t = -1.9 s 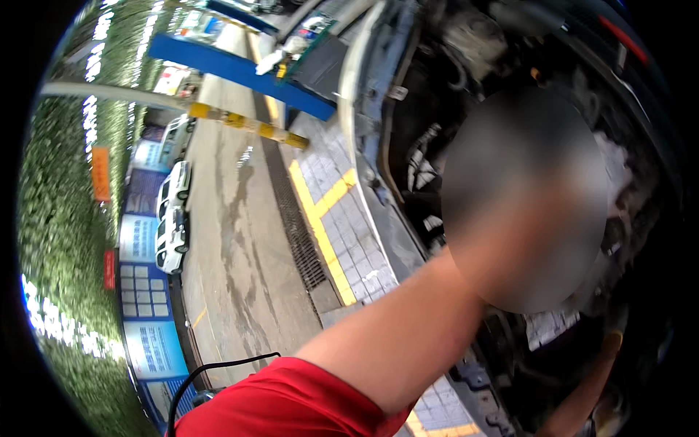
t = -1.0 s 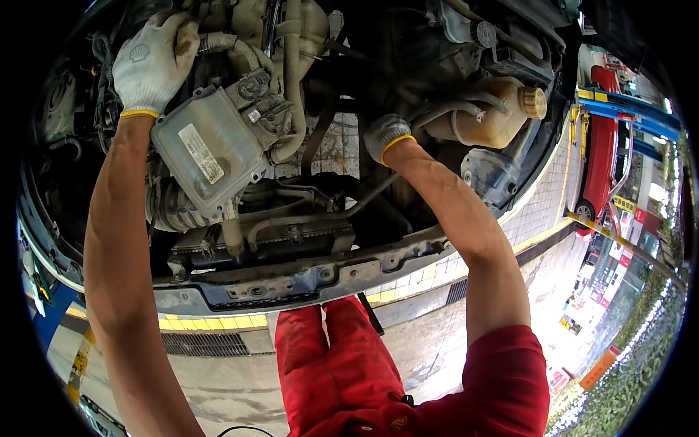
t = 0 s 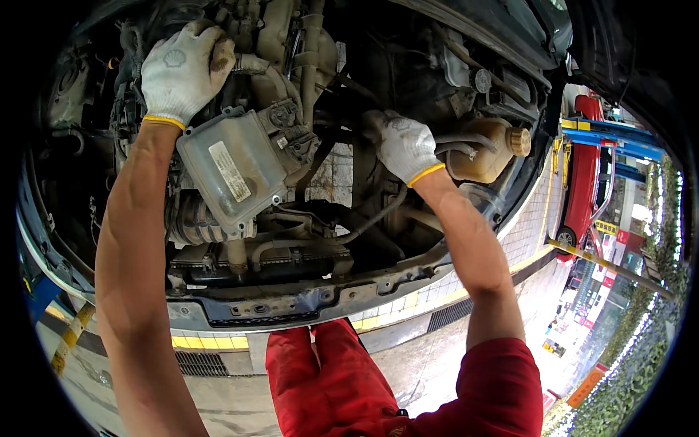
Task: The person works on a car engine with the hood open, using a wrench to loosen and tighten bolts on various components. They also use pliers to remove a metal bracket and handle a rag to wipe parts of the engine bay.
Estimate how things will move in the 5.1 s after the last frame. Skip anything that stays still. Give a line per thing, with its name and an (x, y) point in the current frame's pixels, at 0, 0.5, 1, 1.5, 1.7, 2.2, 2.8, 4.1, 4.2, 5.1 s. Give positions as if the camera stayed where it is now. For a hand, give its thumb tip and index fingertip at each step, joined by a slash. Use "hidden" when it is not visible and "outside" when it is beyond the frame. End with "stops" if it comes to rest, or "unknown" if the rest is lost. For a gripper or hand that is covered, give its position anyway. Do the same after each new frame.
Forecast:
chrome ratchet wrench: (293, 46) (293, 46) (293, 46) (293, 46) (293, 46) (293, 44) (393, 90) (368, 75) (370, 76) (357, 70)
long black rubber hose: (366, 122) (506, 95) (533, 83) (505, 84) stops
left hand: (220, 48)/(215, 32) (219, 46)/(214, 32) (222, 48)/(216, 30) (227, 47)/(220, 30) (225, 48)/(218, 32) (222, 49)/(217, 33) (217, 48)/(212, 32) (225, 43)/(217, 42) (225, 46)/(216, 44) (218, 44)/(208, 47)
right hand: (381, 130)/(374, 114) (461, 90)/(490, 103) (508, 84)/(526, 86) (368, 86)/(386, 74) (343, 83)/(355, 69) (300, 77)/(297, 72) (356, 103)/(351, 88) (389, 86)/(388, 69) (391, 76)/(391, 64) (383, 77)/(383, 67)

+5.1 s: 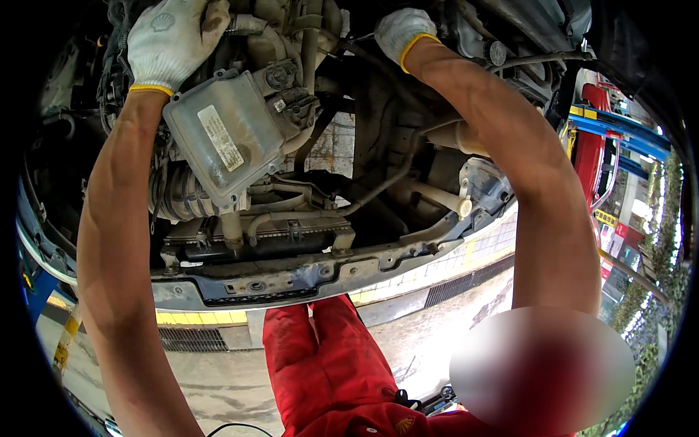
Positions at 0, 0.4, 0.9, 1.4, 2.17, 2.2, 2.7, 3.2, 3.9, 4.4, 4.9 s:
chrome ratchet wrench: (369, 36) (382, 50) (359, 68) (350, 64) (350, 53) (345, 54) (346, 57) (345, 54) (338, 52) (339, 50) (357, 62)
left hand: (218, 4)/(207, 8) (224, 4)/(210, 9) (230, 4)/(217, 6) (229, 5)/(216, 7) (229, 5)/(214, 6) (228, 5)/(213, 6) (230, 4)/(216, 0) (230, 4)/(217, 1) (229, 6)/(215, 3) (230, 5)/(215, 4) (235, 4)/outside
right hand: (395, 47)/(396, 37) (396, 64)/(413, 74) (367, 80)/(363, 89) (366, 65)/(359, 76) (373, 47)/(364, 59) (372, 45)/(361, 57) (373, 56)/(366, 64) (376, 55)/(368, 63) (367, 51)/(359, 59) (360, 57)/(357, 65) (359, 90)/(364, 97)

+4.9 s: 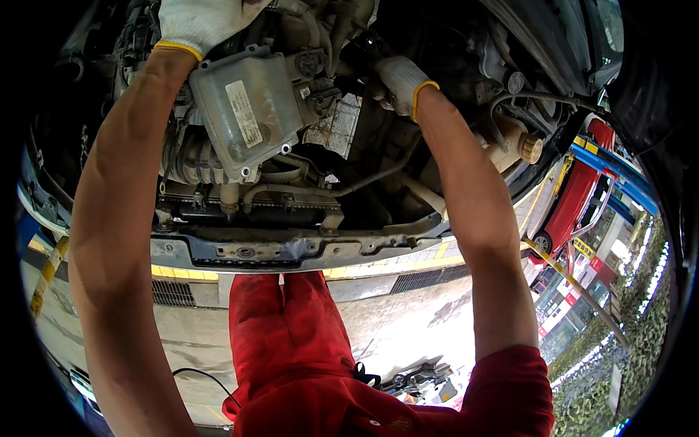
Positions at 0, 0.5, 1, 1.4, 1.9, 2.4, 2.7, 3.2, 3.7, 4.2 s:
chrome ratchet wrench: (374, 55) (371, 59) (381, 74) (389, 88) (371, 53) (375, 55) (364, 55) (365, 53) (361, 59) (379, 63)
right hand: (367, 76)/(371, 84) (375, 105)/(372, 99) (354, 110)/(356, 103) (353, 108)/(353, 107) (351, 95)/(358, 83) (371, 57)/(371, 68) (366, 96)/(360, 84) (346, 90)/(350, 89) (344, 87)/(349, 85) (361, 81)/(361, 75)

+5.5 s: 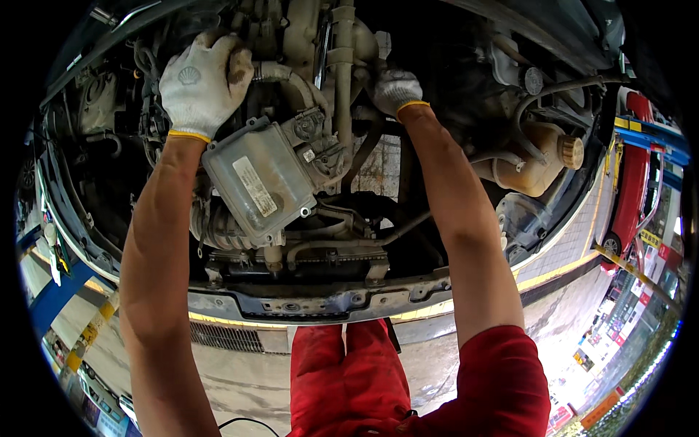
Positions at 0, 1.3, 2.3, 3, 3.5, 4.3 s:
left hand: (238, 55)/(234, 37) (234, 60)/(232, 51) (234, 61)/(229, 52) (234, 62)/(227, 54) (238, 58)/(230, 50) (230, 60)/(220, 56)
right hand: (372, 81)/(376, 72) (374, 71)/(382, 68) (381, 82)/(376, 86) (374, 71)/(377, 86) (388, 71)/(394, 70) (385, 73)/(391, 68)

